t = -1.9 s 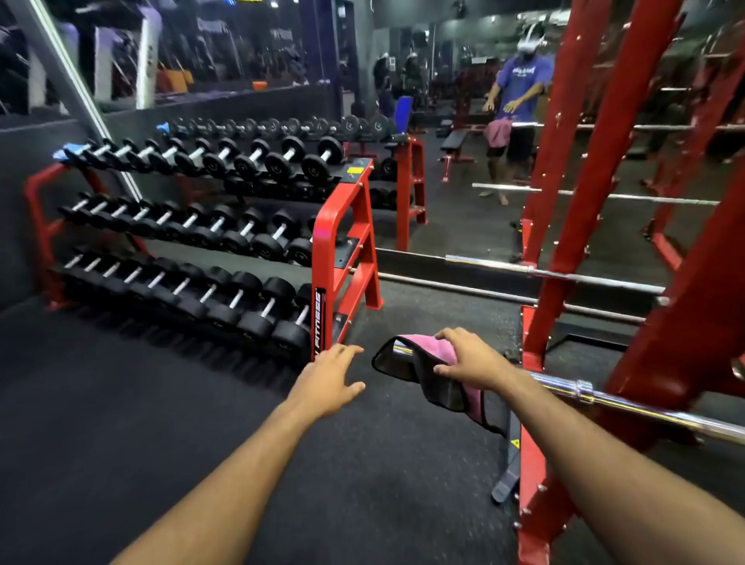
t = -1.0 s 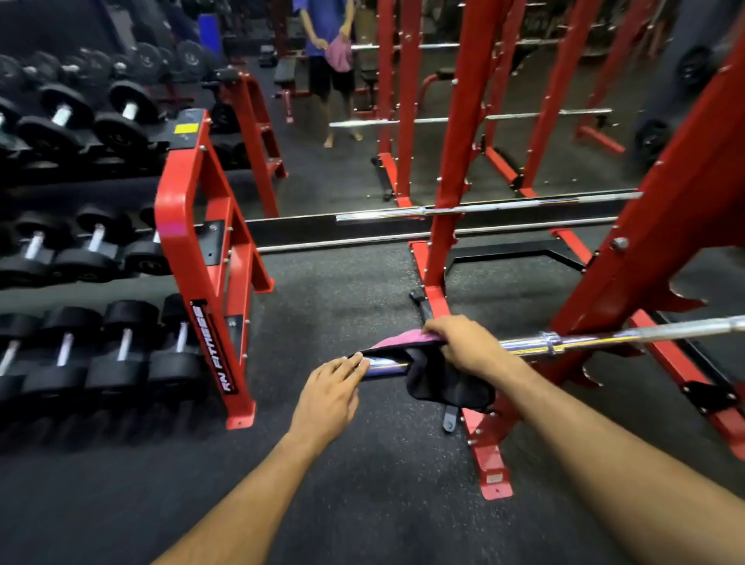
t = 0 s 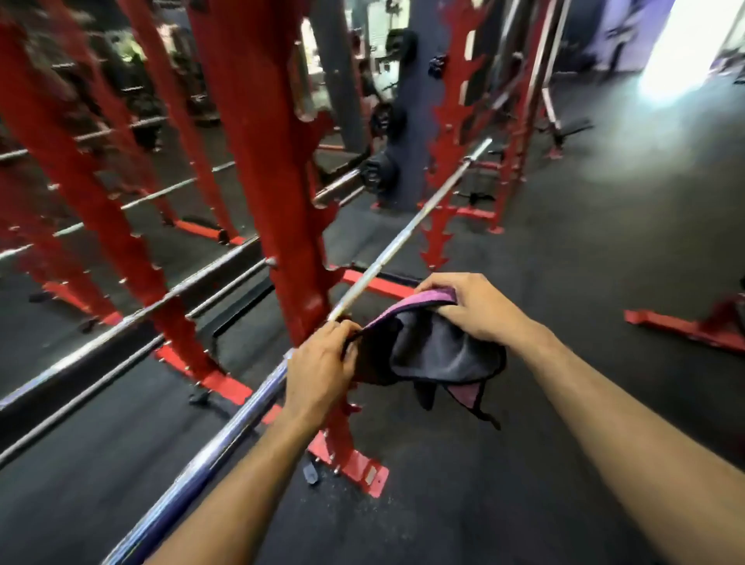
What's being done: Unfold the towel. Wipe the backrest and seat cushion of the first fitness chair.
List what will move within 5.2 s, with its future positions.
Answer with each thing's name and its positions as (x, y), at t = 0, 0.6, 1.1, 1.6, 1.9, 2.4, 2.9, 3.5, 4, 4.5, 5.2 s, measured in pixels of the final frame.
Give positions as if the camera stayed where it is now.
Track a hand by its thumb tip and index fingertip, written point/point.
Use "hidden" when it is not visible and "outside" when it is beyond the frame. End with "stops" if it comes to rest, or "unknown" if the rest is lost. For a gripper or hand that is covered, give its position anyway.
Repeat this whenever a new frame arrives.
pink and dark gray towel: (428, 344) (623, 339) (708, 327) (716, 299) outside outside (736, 240) outside outside outside outside
left hand: (363, 344)/(368, 330) (582, 301)/(596, 304) (678, 305)/(683, 303) (699, 274)/(700, 268) (744, 249)/outside outside (726, 228)/(730, 230) outside outside outside outside
right hand: (447, 308)/(427, 297) (670, 298)/(652, 288) (735, 307)/(732, 291) outside outside outside outside outside outside outside outside

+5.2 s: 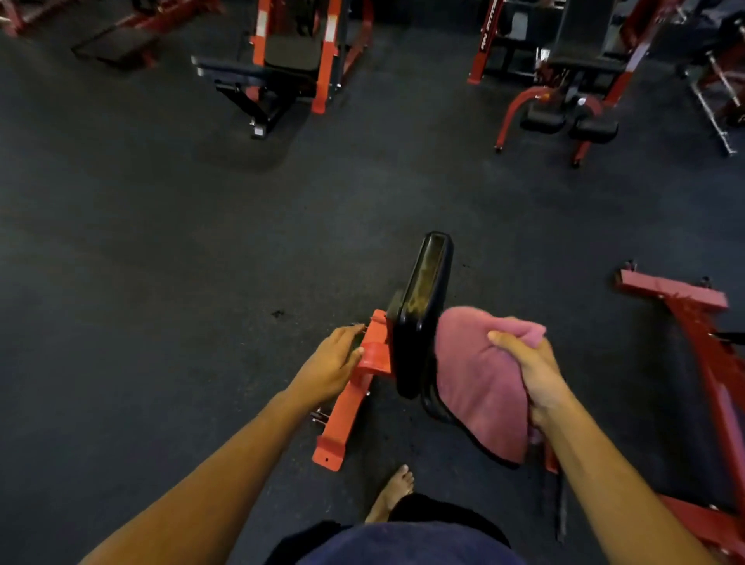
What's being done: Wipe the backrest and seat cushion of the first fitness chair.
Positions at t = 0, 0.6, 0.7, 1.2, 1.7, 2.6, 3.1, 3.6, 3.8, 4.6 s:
pink and dark gray towel: (483, 379) (431, 282) (432, 280) (437, 247) (440, 247) (451, 256) (423, 372) (394, 338) (392, 353) (386, 367)
left hand: (364, 347)/(359, 329) (394, 288)/(399, 264) (406, 295)/(411, 273) (410, 300)/(415, 281) (409, 300)/(416, 283) (398, 287)/(407, 273) (418, 306)/(454, 292) (408, 317)/(439, 338) (406, 316)/(435, 341) (402, 315)/(422, 341)
right hand: (487, 333)/(486, 329) (394, 310)/(409, 276) (399, 299)/(421, 265) (419, 263)/(429, 239) (432, 233)/(433, 223) (420, 272)/(427, 247) (459, 378)/(469, 371) (427, 361)/(436, 368) (423, 369)/(430, 373) (411, 388)/(420, 391)

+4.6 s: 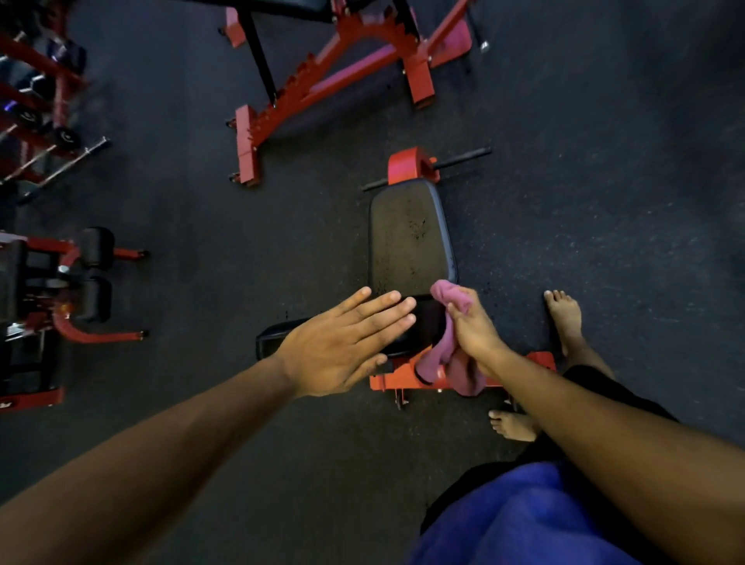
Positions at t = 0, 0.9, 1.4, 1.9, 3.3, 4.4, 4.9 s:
pink and dark gray towel: (447, 344) (460, 319) (459, 312) (480, 312) (300, 310) (309, 309) (451, 281)
right hand: (455, 305)/(452, 294) (448, 295)/(446, 301) (447, 290)/(440, 299) (467, 279)/(456, 289) (270, 324)/(250, 322) (260, 315)/(259, 320) (403, 278)/(390, 275)

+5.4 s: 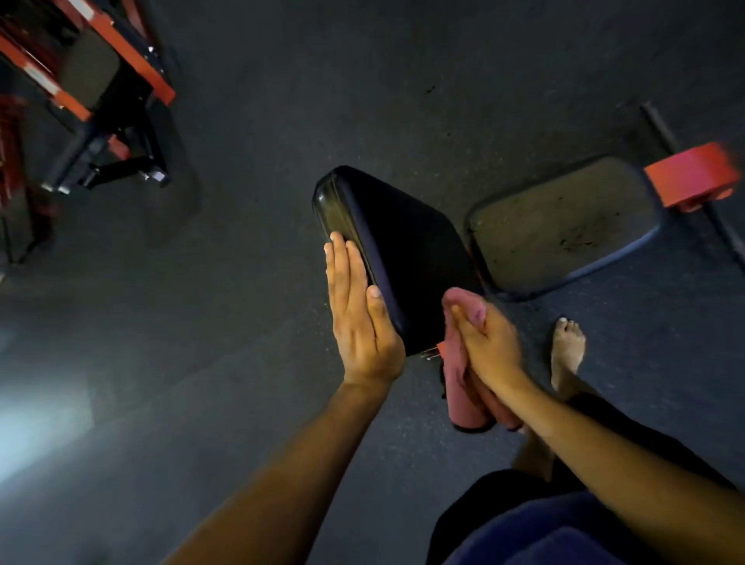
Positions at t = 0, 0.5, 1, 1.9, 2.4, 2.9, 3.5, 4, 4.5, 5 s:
pink and dark gray towel: (463, 361) (479, 361) (490, 347) (438, 257) (451, 268) (466, 233) (501, 320) (446, 212) (493, 327) (446, 223)
left hand: (368, 285)/(348, 250) (370, 289)/(352, 250) (373, 278)/(348, 240) (359, 206)/(340, 173) (361, 206)/(339, 171) (366, 206)/(339, 168) (391, 218)/(367, 187) (391, 218)/(376, 191) (392, 219)/(375, 188) (392, 219)/(361, 175)
right hand: (449, 300)/(446, 296) (469, 313)/(464, 304) (470, 293)/(468, 292) (416, 225)/(410, 216) (428, 222)/(421, 221) (443, 193)/(440, 198) (491, 278)/(491, 279) (441, 184)/(444, 189) (487, 288)/(484, 300) (439, 195)/(446, 197)

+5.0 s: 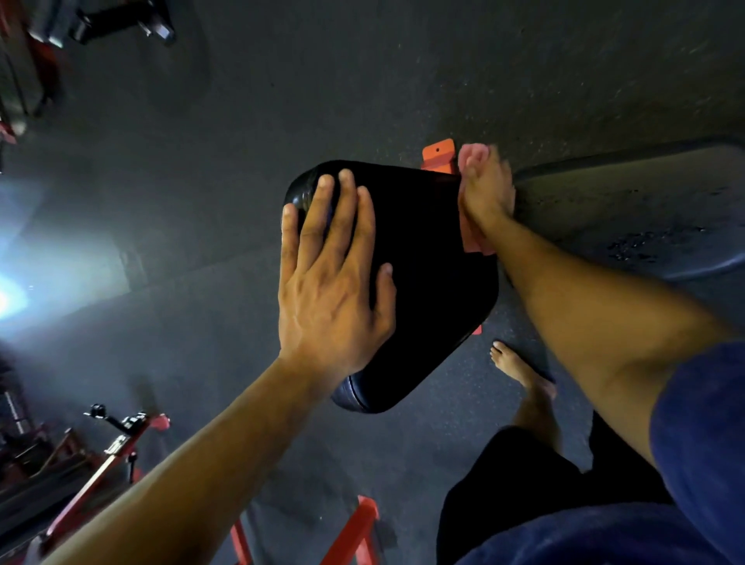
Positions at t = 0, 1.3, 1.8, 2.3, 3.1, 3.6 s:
pink and dark gray towel: (474, 200) (513, 322) (451, 263) (342, 160) (465, 125) (469, 177)
left hand: (378, 256)/(345, 188) (349, 240)/(300, 176) unknown
right hand: (472, 165)/(483, 163) (497, 277)/(503, 271) unknown

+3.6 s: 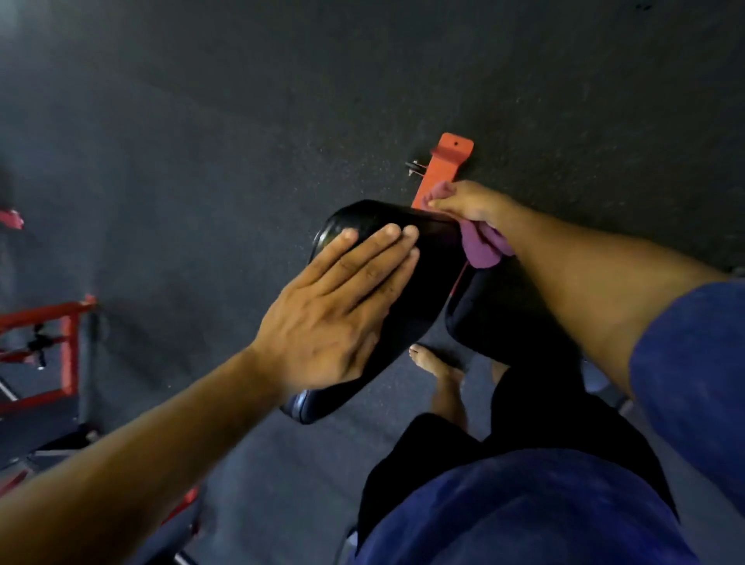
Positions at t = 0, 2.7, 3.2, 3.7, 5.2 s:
pink and dark gray towel: (475, 233) (459, 305) (472, 296) (440, 353) (588, 486)
right hand: (439, 209)/(440, 207) (465, 276)/(463, 270) (473, 274)/(467, 271) (443, 319)/(440, 309) (582, 468)/(620, 440)

